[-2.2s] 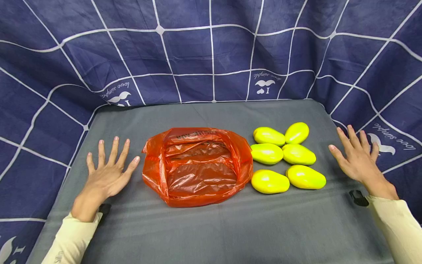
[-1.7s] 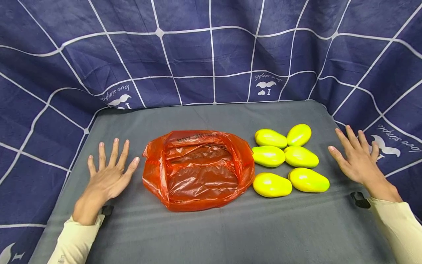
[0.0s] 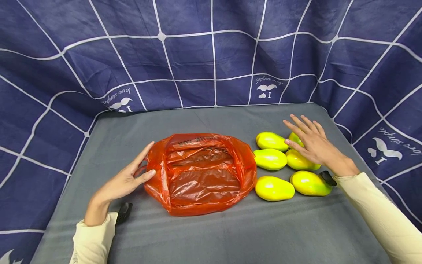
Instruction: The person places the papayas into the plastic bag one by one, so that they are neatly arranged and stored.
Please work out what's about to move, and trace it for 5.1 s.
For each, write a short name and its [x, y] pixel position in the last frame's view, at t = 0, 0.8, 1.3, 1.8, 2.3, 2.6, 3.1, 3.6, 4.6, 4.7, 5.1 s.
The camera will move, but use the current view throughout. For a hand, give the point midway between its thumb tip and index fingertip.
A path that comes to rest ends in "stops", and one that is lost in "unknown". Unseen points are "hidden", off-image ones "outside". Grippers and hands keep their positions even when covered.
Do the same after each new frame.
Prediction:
yellow-green papaya: [272, 142] [272, 142] [272, 142] [272, 142] [272, 142] [272, 142] [268, 142] [269, 139] [266, 133] [264, 133] [254, 133]
right hand: [285, 132] [272, 133] [265, 138] [264, 141] [264, 142] [264, 142] [264, 141] [265, 138] [260, 130] [259, 129] [249, 130]

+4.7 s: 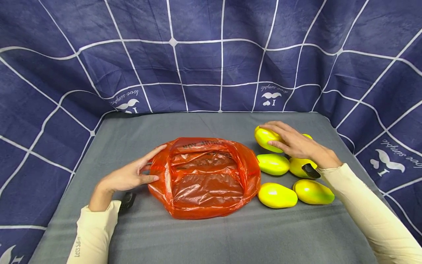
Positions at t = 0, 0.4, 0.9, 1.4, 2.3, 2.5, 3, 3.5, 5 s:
yellow-green papaya: [269, 139] [259, 139] [234, 149] [208, 159] [192, 193] [190, 195] stops
right hand: [264, 135] [255, 136] [230, 148] [200, 160] [180, 193] [178, 196] [177, 196] [178, 193] [256, 153]

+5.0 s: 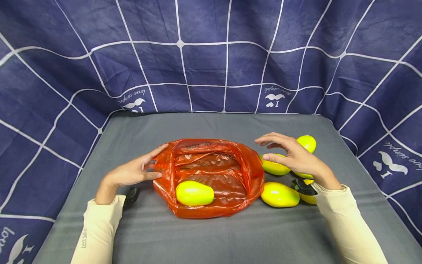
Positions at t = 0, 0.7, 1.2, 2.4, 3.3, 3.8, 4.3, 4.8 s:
yellow-green papaya: [275, 166] [275, 166] [275, 166] [275, 164] [275, 151] [268, 151] [247, 162] [234, 177]
right hand: [259, 151] [274, 157] [274, 162] [273, 163] [276, 151] [270, 153] [249, 165] [234, 181]

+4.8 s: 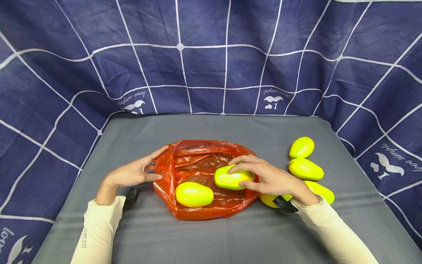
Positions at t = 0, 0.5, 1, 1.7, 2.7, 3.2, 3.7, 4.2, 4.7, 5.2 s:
yellow-green papaya: [233, 177] [231, 187] [229, 192] stops
yellow-green papaya: [318, 192] [318, 192] [318, 192] [318, 192] [318, 192] [318, 192] [318, 192] [318, 192] [308, 191] [310, 189]
right hand: [233, 181] [229, 191] [228, 194] [231, 189] [280, 178] [299, 181] [307, 191] stops

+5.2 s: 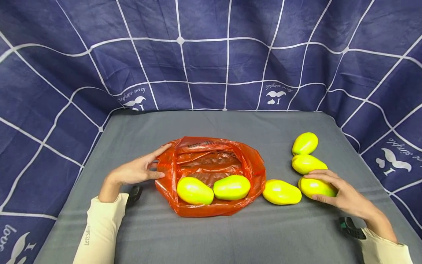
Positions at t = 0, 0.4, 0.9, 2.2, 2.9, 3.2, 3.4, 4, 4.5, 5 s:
yellow-green papaya: [317, 188] [315, 183] [309, 172] [268, 155] [228, 157] [214, 159] [208, 162] [195, 169] [191, 172] [194, 172]
right hand: [310, 190] [308, 185] [304, 175] [260, 156] [219, 155] [202, 157] [195, 160] [182, 165] stops

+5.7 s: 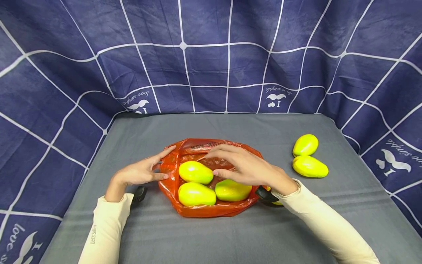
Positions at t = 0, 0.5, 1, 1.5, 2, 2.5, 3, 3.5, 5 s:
yellow-green papaya: [276, 198] [276, 198] [276, 198] [276, 198] [284, 197] [285, 201] [288, 197] [296, 185] [248, 163]
right hand: [207, 168] [253, 165] [279, 177] [276, 191] [272, 196] [273, 197] [277, 193] [286, 182] [235, 161]

